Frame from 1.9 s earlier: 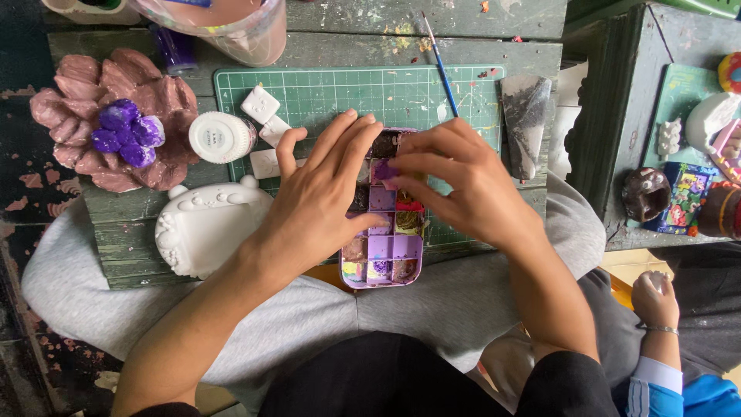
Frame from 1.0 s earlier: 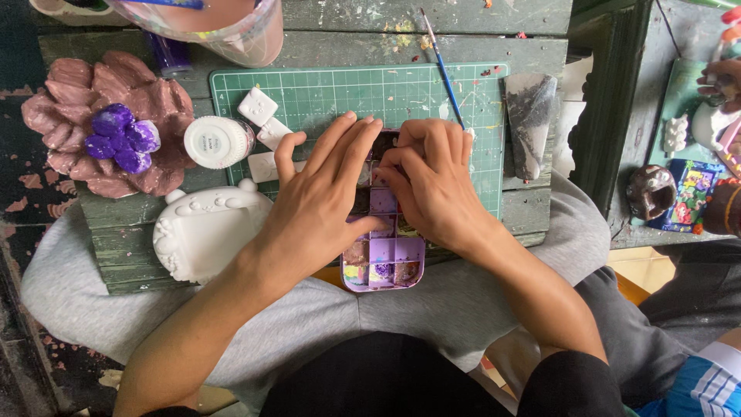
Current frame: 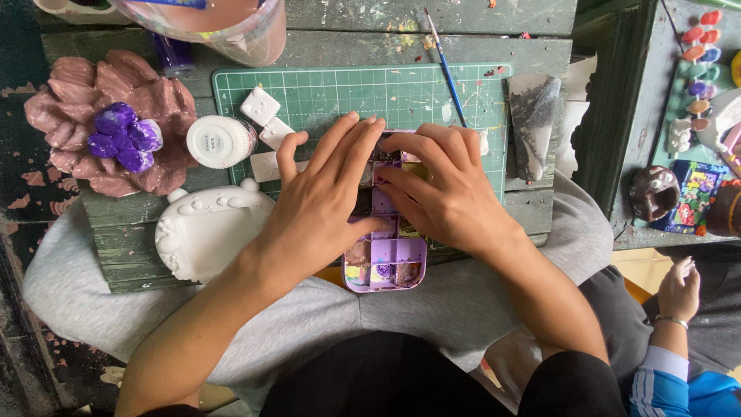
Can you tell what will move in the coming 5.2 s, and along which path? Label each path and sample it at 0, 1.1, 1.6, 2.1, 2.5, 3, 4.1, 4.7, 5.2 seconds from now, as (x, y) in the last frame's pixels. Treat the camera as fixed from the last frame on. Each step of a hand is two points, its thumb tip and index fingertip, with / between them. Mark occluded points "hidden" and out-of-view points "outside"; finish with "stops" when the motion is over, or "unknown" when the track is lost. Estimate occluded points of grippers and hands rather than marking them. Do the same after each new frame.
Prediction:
left hand: (382, 230)/(380, 125) (382, 228)/(379, 112) (385, 231)/(377, 116) (386, 229)/(374, 117) (387, 229)/(373, 115) (386, 229)/(375, 115) (385, 228)/(376, 112) (385, 229)/(380, 150) (385, 230)/(378, 148)
right hand: (387, 189)/(381, 169) (386, 189)/(379, 169) (385, 185)/(384, 169) (383, 183)/(386, 165) (398, 187)/(389, 168) (387, 191)/(382, 170) (382, 176)/(383, 167) (401, 184)/(403, 171) (403, 193)/(396, 179)

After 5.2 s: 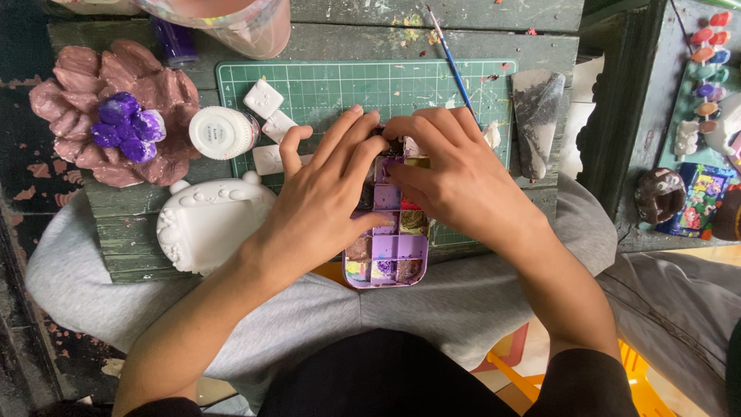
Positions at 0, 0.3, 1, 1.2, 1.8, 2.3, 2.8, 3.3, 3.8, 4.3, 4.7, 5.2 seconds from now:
pink and yellow dried paint scrap: hidden hidden hidden (401, 175) (387, 204) (366, 180) (389, 186) (452, 99) (453, 18) stops
left hand: (387, 227)/(381, 144) (388, 228)/(383, 147) (390, 230)/(382, 159) (398, 218)/(386, 154) (390, 210)/(394, 189) (375, 187)/(360, 175) (383, 194)/(385, 172) (375, 193)/(373, 184) (363, 189)/(367, 174) (380, 193)/(381, 177) (400, 184)/(392, 169) (388, 174)/(384, 167)
right hand: (406, 190)/(399, 176) (401, 192)/(396, 174) (406, 181)/(408, 164) (411, 182)/(410, 167) (413, 196)/(406, 184) (426, 167)/(422, 154) (393, 214)/(396, 178) (450, 106)/(459, 89) (419, 164)/(415, 147) (421, 180)/(403, 157) (423, 175)/(407, 145) (420, 169)/(401, 131)

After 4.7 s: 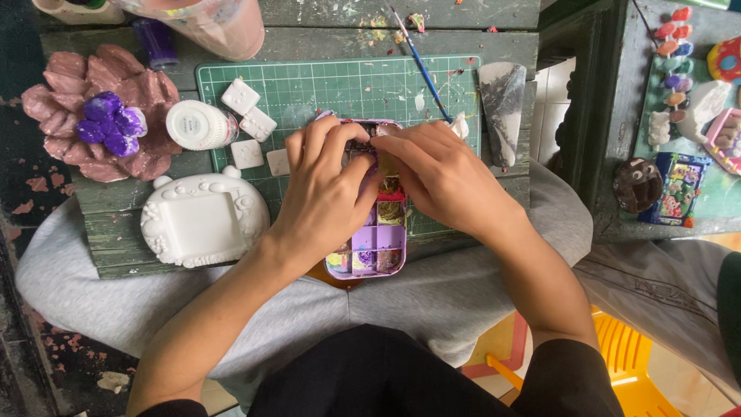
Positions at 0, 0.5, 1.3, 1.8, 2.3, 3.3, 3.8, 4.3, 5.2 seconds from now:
left hand: (376, 177)/(368, 163) (366, 169)/(362, 162) (364, 163)/(361, 157) (372, 159)/(363, 154) (367, 148)/(364, 150) (360, 158)/(354, 153) (354, 169)/(354, 151) (365, 171)/(358, 162) (350, 172)/(346, 160)
right hand: (397, 167)/(378, 137) (395, 162)/(372, 125) (398, 152)/(382, 110) (396, 148)/(382, 110) (393, 145)/(384, 109) (393, 151)/(379, 116) (384, 149)/(373, 114) stops

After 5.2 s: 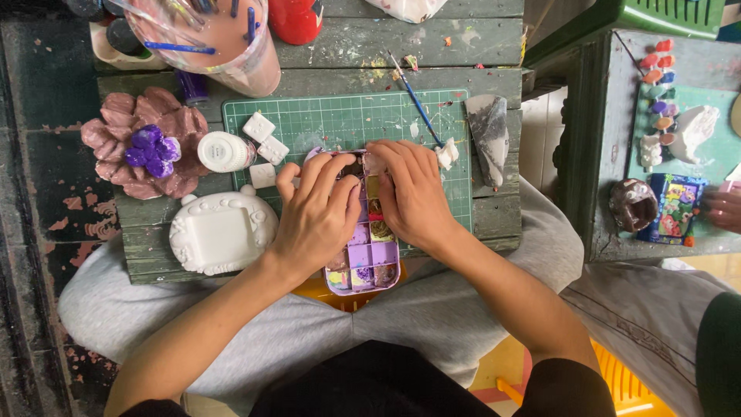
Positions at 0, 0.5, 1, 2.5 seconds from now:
left hand: (355, 194)/(352, 183) (357, 197)/(352, 185) (355, 198)/(348, 184) (390, 271)/(358, 155)
right hand: (385, 178)/(373, 145) (381, 185)/(366, 149) (367, 190)/(362, 169) (371, 192)/(368, 176)

